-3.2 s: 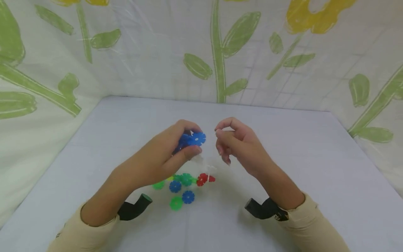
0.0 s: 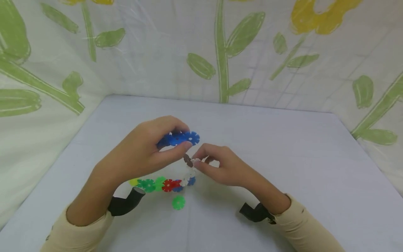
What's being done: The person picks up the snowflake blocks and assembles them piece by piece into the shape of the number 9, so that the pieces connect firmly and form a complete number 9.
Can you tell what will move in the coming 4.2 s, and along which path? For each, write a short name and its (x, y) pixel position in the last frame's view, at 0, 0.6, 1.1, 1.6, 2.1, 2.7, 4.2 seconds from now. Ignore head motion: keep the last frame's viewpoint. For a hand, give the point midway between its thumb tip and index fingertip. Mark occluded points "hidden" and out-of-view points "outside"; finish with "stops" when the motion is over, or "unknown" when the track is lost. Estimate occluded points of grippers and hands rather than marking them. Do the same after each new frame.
multicolored snowflake block assembly: (173, 167) (190, 162) (191, 166) (190, 163) (199, 151) (201, 151) (205, 148)
blue snowflake block: (183, 138) (193, 133) (203, 144) (201, 144) (229, 129) (231, 126) (233, 136)
blue snowflake block: (193, 138) (204, 129) (214, 141) (215, 142) (240, 130) (242, 128) (244, 141)
left hand: (185, 143) (192, 128) (202, 136) (195, 128) (188, 132) (189, 134) (193, 135)
right hand: (192, 164) (197, 155) (189, 162) (192, 161) (206, 141) (213, 136) (208, 144)

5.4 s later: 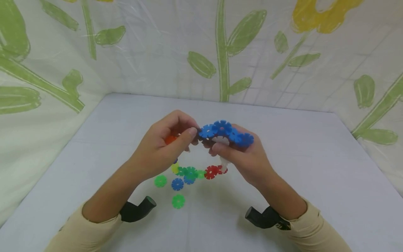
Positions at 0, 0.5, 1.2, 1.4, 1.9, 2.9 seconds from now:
multicolored snowflake block assembly: (205, 147) (205, 146) (197, 141) (194, 151) (192, 151) (192, 144)
blue snowflake block: (234, 135) (233, 133) (210, 124) (197, 132) (192, 128) (175, 111)
blue snowflake block: (245, 140) (244, 138) (223, 125) (209, 130) (203, 125) (181, 102)
left hand: (193, 133) (191, 131) (187, 128) (195, 135) (195, 130) (179, 110)
right hand: (208, 141) (209, 140) (206, 141) (201, 148) (198, 150) (205, 143)

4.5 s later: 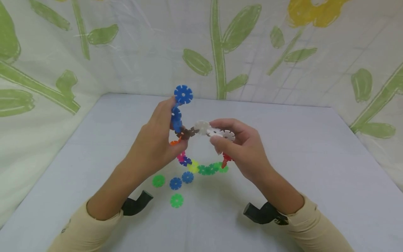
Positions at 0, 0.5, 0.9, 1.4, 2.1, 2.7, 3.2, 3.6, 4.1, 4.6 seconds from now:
multicolored snowflake block assembly: (192, 138) (193, 138) (187, 143) (186, 144) (189, 140) (192, 147) (193, 148) (194, 149) (196, 149) (195, 152)
blue snowflake block: (178, 104) (178, 108) (177, 107) (176, 107) (199, 110) (218, 130) (215, 131) (219, 130) (233, 124) (219, 143)
blue snowflake block: (183, 94) (183, 99) (185, 98) (184, 96) (209, 101) (227, 124) (225, 122) (228, 124) (231, 109) (208, 135)
left hand: (182, 122) (184, 127) (174, 107) (175, 105) (193, 135) (202, 153) (201, 154) (204, 154) (196, 145) (195, 147)
right hand: (209, 134) (208, 134) (206, 135) (207, 135) (218, 119) (216, 129) (218, 137) (206, 148) (229, 138) (220, 144)

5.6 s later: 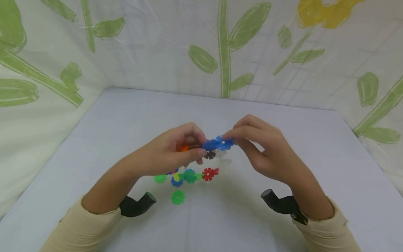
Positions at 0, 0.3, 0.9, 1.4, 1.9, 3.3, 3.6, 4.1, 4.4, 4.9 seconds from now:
multicolored snowflake block assembly: (201, 160) (203, 158) (203, 146) (203, 149) (202, 149) (208, 168) (206, 166) (203, 165) (204, 162) (187, 151)
blue snowflake block: (223, 143) (221, 140) (225, 140) (221, 142) (226, 135) hidden hidden hidden hidden hidden
blue snowflake block: (211, 145) (210, 142) (213, 141) (208, 142) (217, 139) (216, 154) (215, 154) (205, 160) (202, 153) hidden
left hand: (201, 152) (201, 147) (204, 142) (206, 144) (206, 148) (206, 152) (205, 151) (206, 159) (210, 159) (196, 137)
right hand: (227, 140) (230, 133) (230, 134) (227, 136) (237, 133) (222, 153) (221, 156) (210, 162) (210, 154) (230, 122)

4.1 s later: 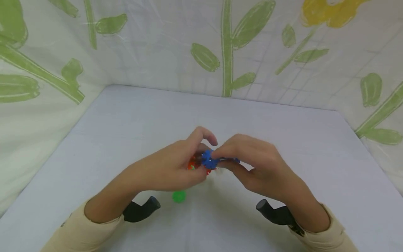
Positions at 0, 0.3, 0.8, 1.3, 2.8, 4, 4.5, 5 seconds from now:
multicolored snowflake block assembly: (207, 164) (208, 161) (190, 150) (184, 143) (192, 148) (191, 151) (184, 152) (182, 151)
blue snowflake block: (209, 160) (205, 152) hidden hidden hidden hidden hidden hidden
green snowflake block: (179, 196) (179, 196) (179, 196) (179, 196) (231, 139) (227, 143) (219, 143) (218, 142)
blue snowflake block: (193, 174) (193, 174) (193, 174) (193, 174) (193, 174) (193, 174) (193, 174) (212, 178)
left hand: (209, 159) (213, 159) (199, 136) (193, 134) (203, 143) (203, 148) (194, 145) (192, 143)
right hand: (214, 161) (214, 153) (234, 121) (202, 184) (229, 137) (222, 141) (196, 173) (206, 180)

